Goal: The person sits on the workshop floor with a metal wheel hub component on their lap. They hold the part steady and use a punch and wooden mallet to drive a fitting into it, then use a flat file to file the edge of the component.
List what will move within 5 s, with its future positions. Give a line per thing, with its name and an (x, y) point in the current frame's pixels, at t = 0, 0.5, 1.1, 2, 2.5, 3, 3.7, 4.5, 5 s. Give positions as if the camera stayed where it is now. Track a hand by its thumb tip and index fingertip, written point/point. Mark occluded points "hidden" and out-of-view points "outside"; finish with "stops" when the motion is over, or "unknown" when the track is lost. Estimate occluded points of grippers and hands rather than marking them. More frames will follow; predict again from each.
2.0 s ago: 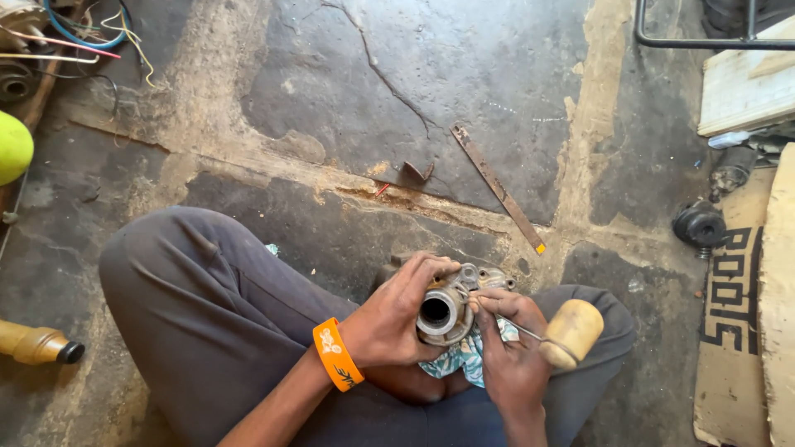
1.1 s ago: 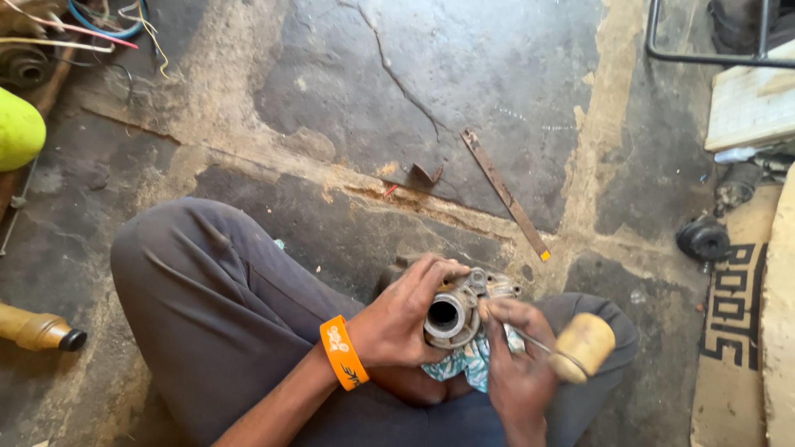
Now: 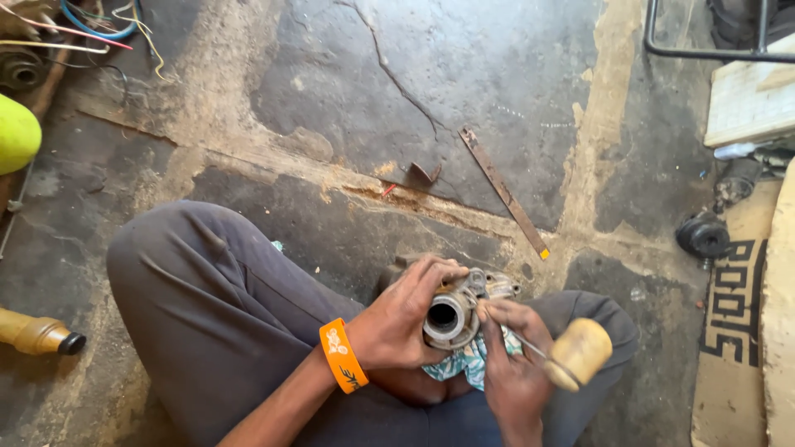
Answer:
thin metal punch with wooden handle: (558, 363) (560, 350) (567, 350) (556, 357) (561, 368) (556, 369) (539, 381) (550, 392) (571, 396)
left hand: (452, 351)/(466, 270) (452, 349)/(466, 268) (452, 349)/(466, 267) (452, 348)/(465, 267) (453, 349)/(466, 267) (453, 348)/(465, 268) (453, 349)/(464, 269) (452, 351)/(461, 269) (456, 357)/(479, 285)
right hand: (485, 317)/(491, 314) (485, 318)/(494, 315) (488, 316)/(494, 312) (480, 312)/(489, 311) (487, 321)/(494, 316) (484, 318)/(491, 315) (477, 316)/(484, 316) (483, 331)/(490, 326) (497, 338)/(506, 335)

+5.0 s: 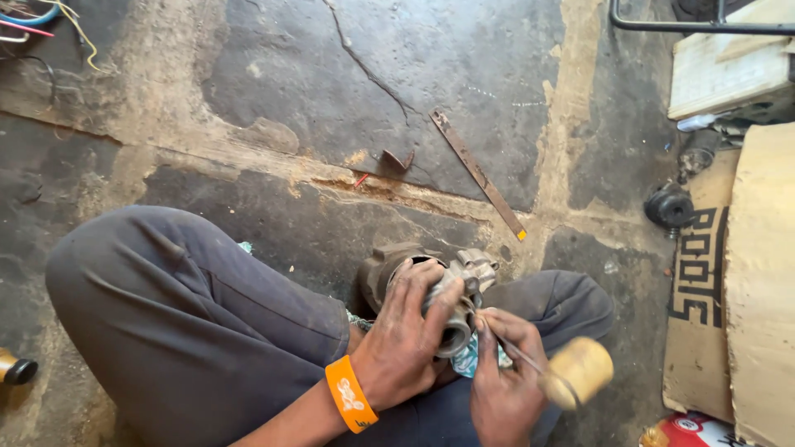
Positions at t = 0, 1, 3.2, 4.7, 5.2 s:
grey metal hub housing: (441, 296) (442, 300) (442, 285) (425, 299) (425, 299)
thin metal punch with wooden handle: (555, 379) (557, 368) hidden hidden (496, 415)
left hand: (441, 349)/(460, 276) (445, 348)/(468, 286) (439, 292)/(446, 250) unknown

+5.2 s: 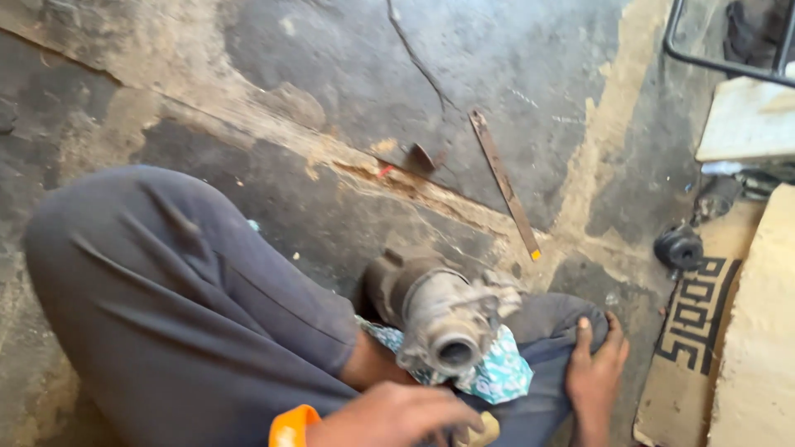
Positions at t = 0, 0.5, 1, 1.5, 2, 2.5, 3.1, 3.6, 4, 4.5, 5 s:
grey metal hub housing: (440, 317) (455, 318) (454, 315) (459, 313) (469, 317) (462, 315) (457, 314) (454, 311) stops
thin metal punch with wooden handle: (478, 430) (452, 430) (599, 446) (583, 401) (599, 389) (595, 379) (559, 400) (548, 379) (563, 374) (551, 391) (546, 383)
left hand: (439, 446)/(470, 421) (466, 392)/(497, 279) (463, 376)/(486, 286) (451, 393)/(489, 282) (463, 379)/(501, 276) (467, 385)/(501, 277) (469, 380)/(498, 271) (466, 376)/(485, 260) (464, 374)/(483, 261) (464, 376)/(487, 264) (467, 373)/(483, 254)
right hand: (582, 323)/(612, 315) (470, 435)/(468, 402) (516, 421)/(513, 410) (522, 355)/(528, 346) (535, 349)/(538, 336) (530, 344)/(530, 333) (519, 349)/(515, 338) (501, 336)/(501, 322) (509, 329)/(507, 319) (508, 344)/(505, 332) (502, 337)/(502, 324)

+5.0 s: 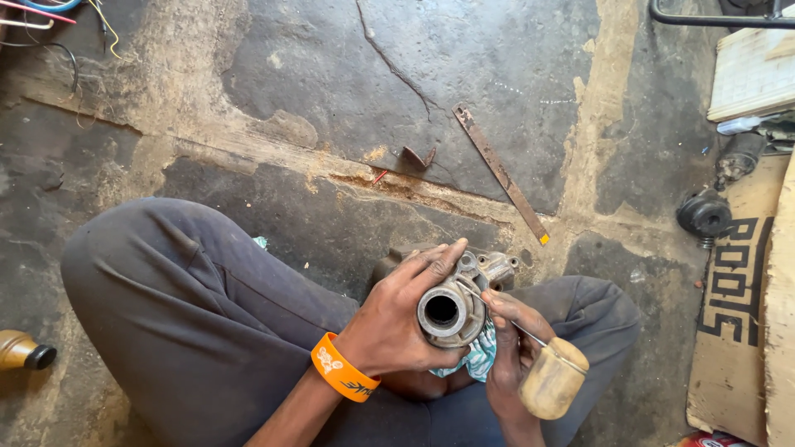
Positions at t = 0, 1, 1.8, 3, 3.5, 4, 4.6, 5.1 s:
thin metal punch with wooden handle: (548, 355) (536, 362) (540, 358) (538, 354) (536, 353) (535, 349) (601, 358) (608, 362)
left hand: (463, 351)/(462, 235) (463, 351)/(468, 238) (463, 351)/(468, 237) (464, 350)/(464, 233) (462, 349)/(464, 232) (461, 349)/(464, 231) (460, 356)/(465, 237) (464, 358)/(470, 255)
right hand: (501, 316)/(499, 304) (493, 317)/(491, 306) (494, 316)/(493, 303) (495, 315)/(496, 303) (495, 314)/(494, 300) (495, 313)/(497, 300) (538, 325)/(540, 311) (548, 332)/(548, 316)

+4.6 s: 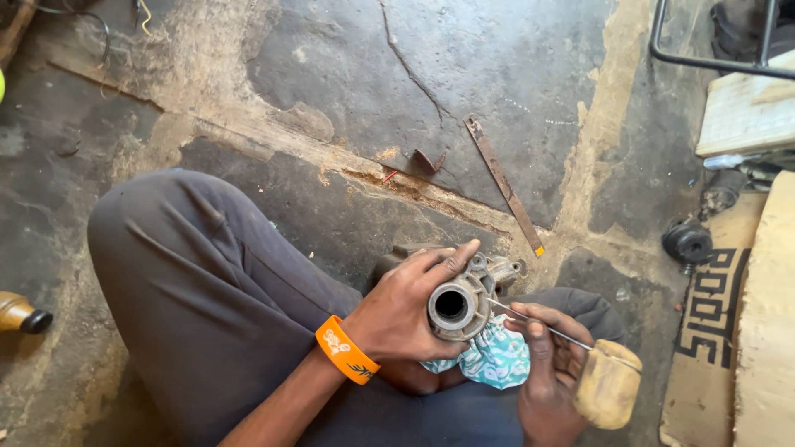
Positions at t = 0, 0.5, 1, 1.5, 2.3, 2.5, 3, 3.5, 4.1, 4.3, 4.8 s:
thin metal punch with wooden handle: (594, 359) (599, 364) (597, 334) (589, 307) (581, 368) (555, 364) (571, 364) (581, 346) (570, 369) (570, 370) (563, 376)
left hand: (461, 348)/(476, 235) (464, 352)/(480, 252) (462, 349)/(479, 252) (460, 347)/(484, 253) (456, 362)/(474, 246) stops
right hand: (536, 325)/(538, 312) (545, 333)/(545, 318) (526, 312)/(540, 304) (521, 304)/(529, 302) (503, 345)/(512, 335) (489, 347)/(497, 340) (498, 351)/(500, 342) (508, 331)/(517, 325) (509, 323)/(520, 328) stops

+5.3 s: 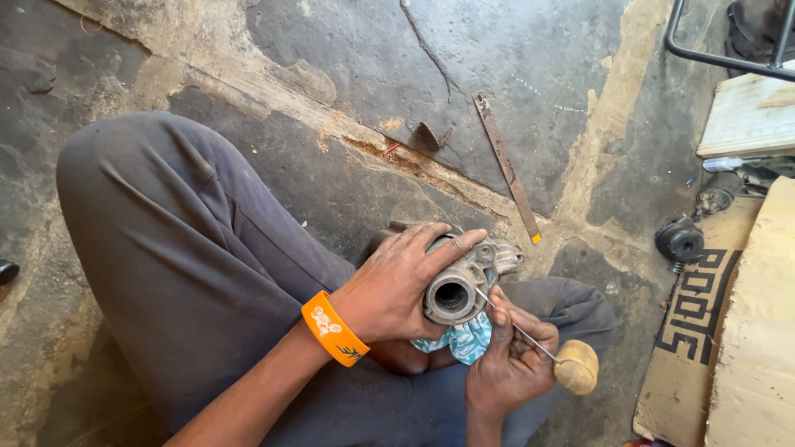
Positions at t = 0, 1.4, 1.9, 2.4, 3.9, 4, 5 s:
thin metal punch with wooden handle: (556, 359) (562, 352) (557, 357) (552, 361) (561, 359) (565, 356) (542, 384)
right hand: (502, 308)/(511, 314) (506, 304)/(517, 312) (502, 306)/(512, 313) (499, 309)/(508, 317) (502, 308)/(512, 316) (501, 312)/(512, 319) (475, 333)/(488, 336)

